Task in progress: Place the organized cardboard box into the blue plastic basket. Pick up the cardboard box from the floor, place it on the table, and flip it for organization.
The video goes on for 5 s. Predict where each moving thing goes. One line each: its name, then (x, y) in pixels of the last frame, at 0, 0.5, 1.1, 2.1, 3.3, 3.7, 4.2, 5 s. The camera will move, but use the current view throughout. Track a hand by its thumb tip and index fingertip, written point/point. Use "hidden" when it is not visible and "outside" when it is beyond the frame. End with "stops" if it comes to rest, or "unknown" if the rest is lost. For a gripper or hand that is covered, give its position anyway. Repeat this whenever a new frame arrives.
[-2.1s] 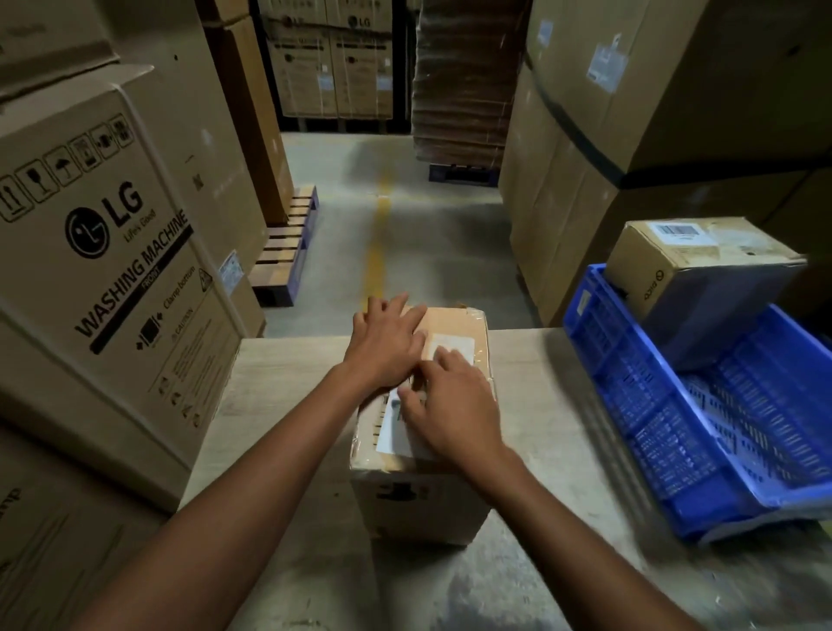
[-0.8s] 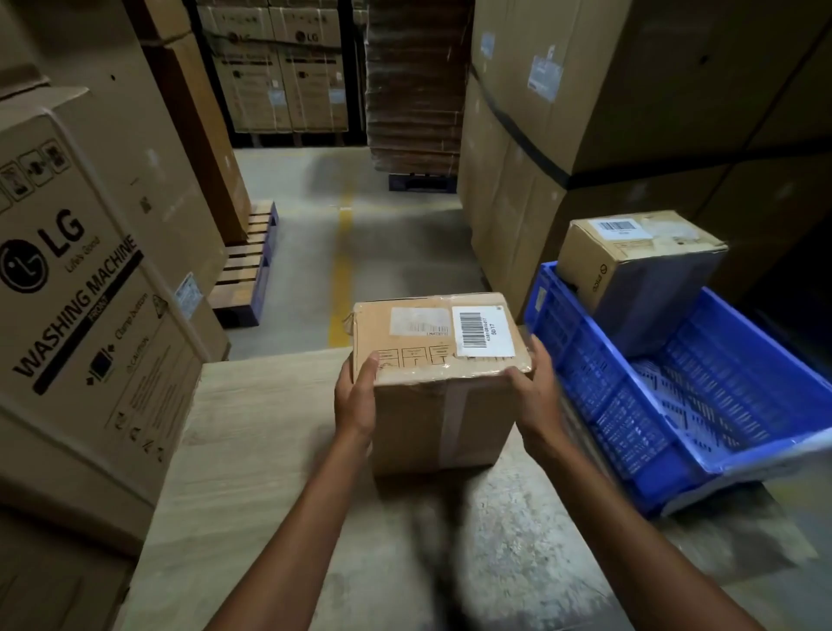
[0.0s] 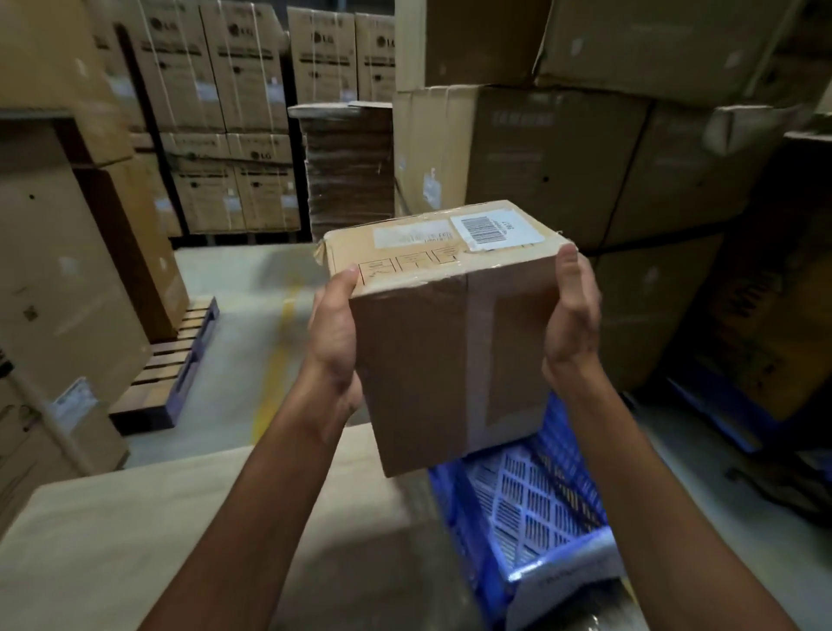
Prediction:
cardboard box with barcode label: (452, 332) (527, 398) (509, 422) (510, 423) hidden hidden hidden (520, 415)
left hand: (353, 270)/(371, 271) (500, 362)/(506, 358) (479, 407)/(476, 395) (502, 399)/(485, 376) outside outside outside outside
right hand: (571, 245)/(545, 244) (611, 325)/(605, 333) (584, 380)/(580, 373) (561, 389)/(562, 367) outside outside outside outside

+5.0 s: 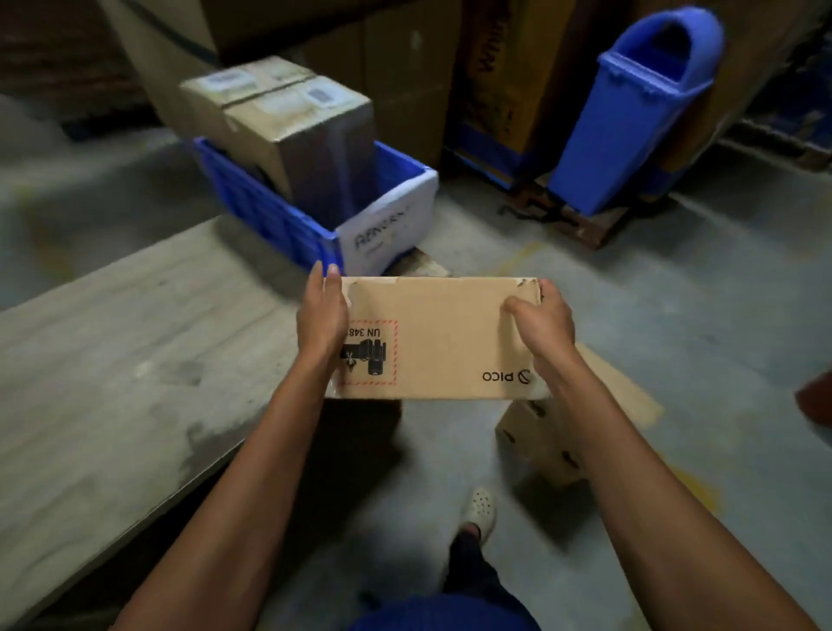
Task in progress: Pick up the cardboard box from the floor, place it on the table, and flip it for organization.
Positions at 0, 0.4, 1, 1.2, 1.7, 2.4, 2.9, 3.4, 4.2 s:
cardboard box with torn surface: (435, 338) (248, 358) (182, 342) (169, 339) (103, 332) (108, 324) (110, 323) (117, 328) (116, 330)
left hand: (329, 261)/(328, 264) (24, 344)/(74, 347) (108, 421)/(105, 423) (98, 418)/(96, 422) (15, 406)/(11, 410) (37, 375)/(29, 365) (22, 355)/(8, 326) (44, 314)/(33, 296) (88, 324)/(87, 307)
right hand: (510, 299)/(519, 290) (294, 283)/(314, 252) (252, 325)/(262, 312) (239, 324)/(248, 306) (177, 312)/(186, 300) (45, 372)/(48, 363) (19, 351)/(37, 330) (51, 334)/(48, 298) (100, 321)/(110, 316)

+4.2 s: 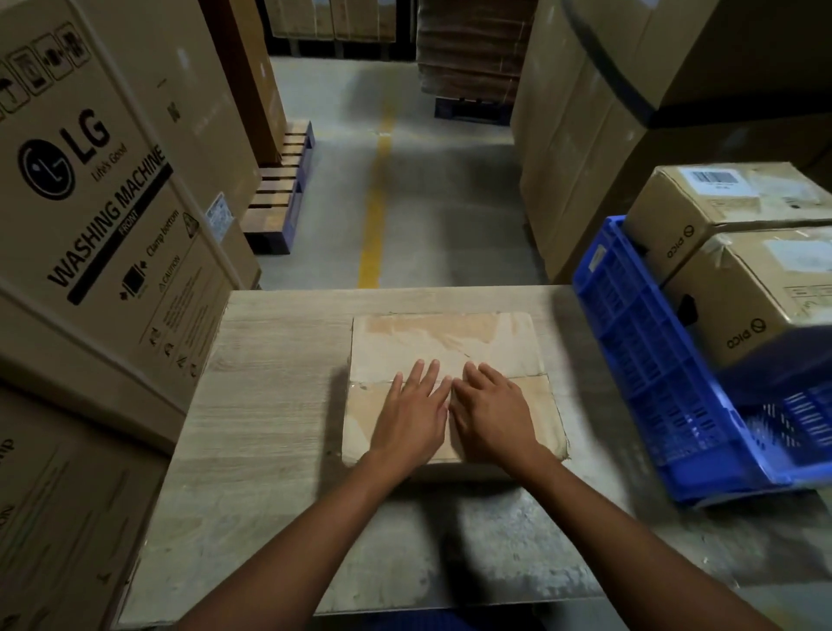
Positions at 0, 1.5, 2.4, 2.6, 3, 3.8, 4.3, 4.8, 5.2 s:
cardboard box with torn surface: (449, 393) (445, 396) (448, 394) (450, 392) (452, 400) (445, 373) (443, 376) (446, 371) (448, 372)
left hand: (445, 398)/(448, 369) (509, 408)/(507, 378) (495, 358)/(490, 328) (454, 348)/(442, 321) (384, 328)/(362, 307) (366, 376)/(352, 358) (382, 392)/(375, 367) (384, 349)/(386, 330) (383, 334)/(388, 325)
right hand: (453, 396)/(456, 385) (515, 413)/(516, 399) (496, 363)/(504, 332) (492, 370)/(508, 334) (499, 346)/(535, 317) (514, 354)/(533, 351) (397, 392)/(395, 379) (392, 357)/(398, 346) (389, 348)/(400, 331)

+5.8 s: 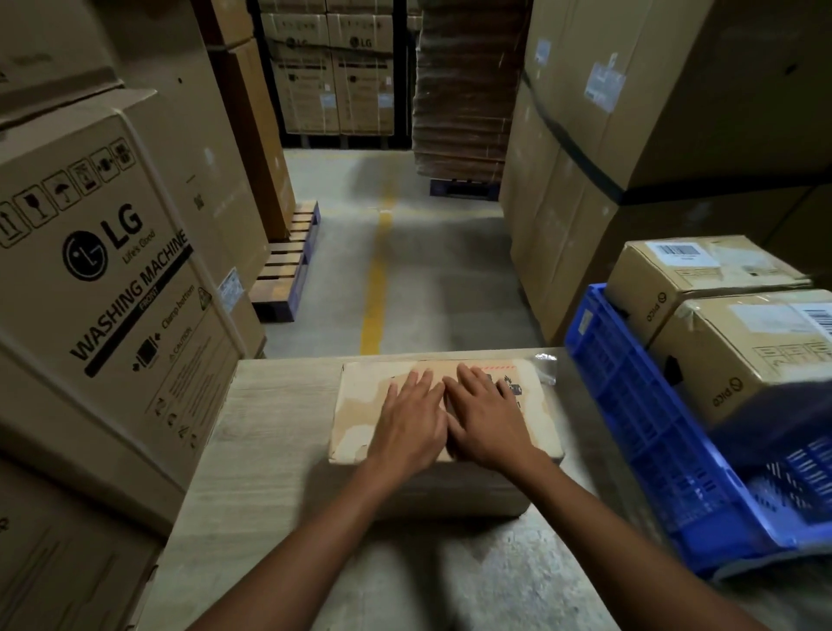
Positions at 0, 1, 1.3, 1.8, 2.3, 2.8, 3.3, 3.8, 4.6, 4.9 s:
cardboard box with torn surface: (445, 433) (445, 429) (446, 427) (437, 428) (441, 432) (458, 423) (448, 445) stops
left hand: (437, 400)/(441, 373) (459, 451)/(460, 441) (476, 468)/(473, 454) (499, 414)/(495, 388) (441, 390)/(418, 364) (373, 357)/(366, 360) (374, 465)/(363, 466) (393, 490)/(391, 481) (398, 453)/(397, 420) (403, 421)/(401, 405)
right hand: (440, 406)/(446, 377) (469, 447)/(468, 438) (488, 467)/(491, 448) (506, 416)/(496, 394) (492, 403)/(507, 374) (511, 382)/(549, 342) (518, 454)/(537, 458) (422, 494)/(423, 474) (402, 463)/(405, 431) (398, 437)/(409, 407)

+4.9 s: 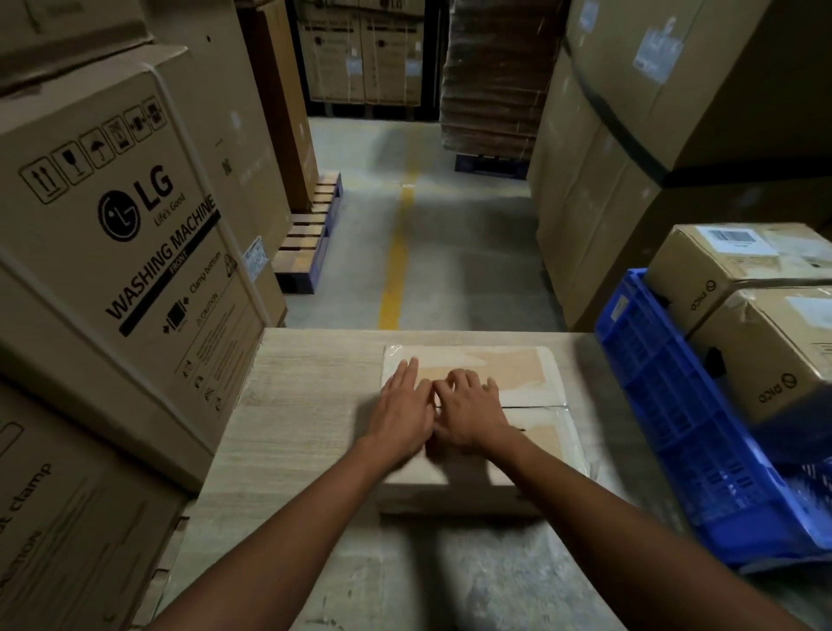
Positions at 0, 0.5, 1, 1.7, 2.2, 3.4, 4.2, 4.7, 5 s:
cardboard box with torn surface: (476, 427) (475, 424) (474, 423) (472, 424) (470, 425) (478, 382) (478, 391) stops
left hand: (432, 396)/(430, 381) (450, 390)/(440, 362) (475, 425)/(475, 393) (507, 464)/(502, 455) (530, 403)/(519, 374) (406, 362)/(394, 361) (427, 400)/(429, 396) (431, 369)/(429, 349) (463, 362)/(468, 335)
right hand: (426, 412)/(437, 384) (445, 407)/(449, 370) (488, 427)/(489, 392) (518, 463)/(521, 445) (519, 414)/(533, 377) (555, 360)/(585, 362) (441, 394)/(451, 398) (438, 378)/(440, 357) (465, 372)/(476, 343)

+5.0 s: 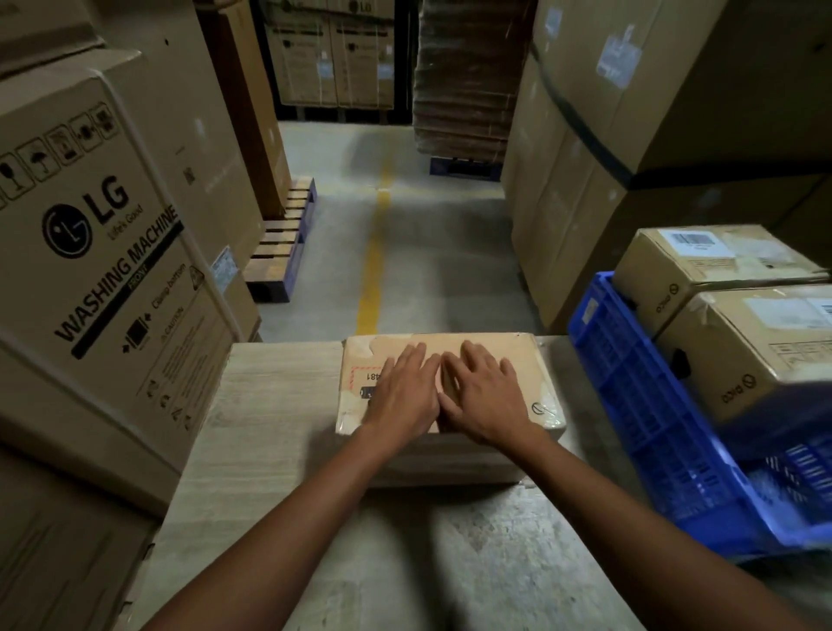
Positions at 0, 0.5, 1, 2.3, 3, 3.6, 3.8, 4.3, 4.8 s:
cardboard box with torn surface: (449, 406) (449, 406) (448, 407) (449, 409) (422, 398) (417, 418) (437, 416) stops
left hand: (433, 376)/(438, 347) (447, 388)/(446, 369) (472, 412)/(474, 384) (417, 378)/(399, 354) (346, 397)/(313, 393) (360, 346)/(367, 319) (384, 380)/(381, 343) (428, 439)/(427, 419) (443, 405)/(438, 362)
right hand: (435, 387)/(446, 354) (462, 394)/(464, 385) (476, 422)/(471, 402) (524, 386)/(541, 375) (464, 303)/(460, 288) (472, 350)/(457, 330) (485, 371)/(472, 366) (476, 435)/(467, 418) (450, 406)/(445, 378)

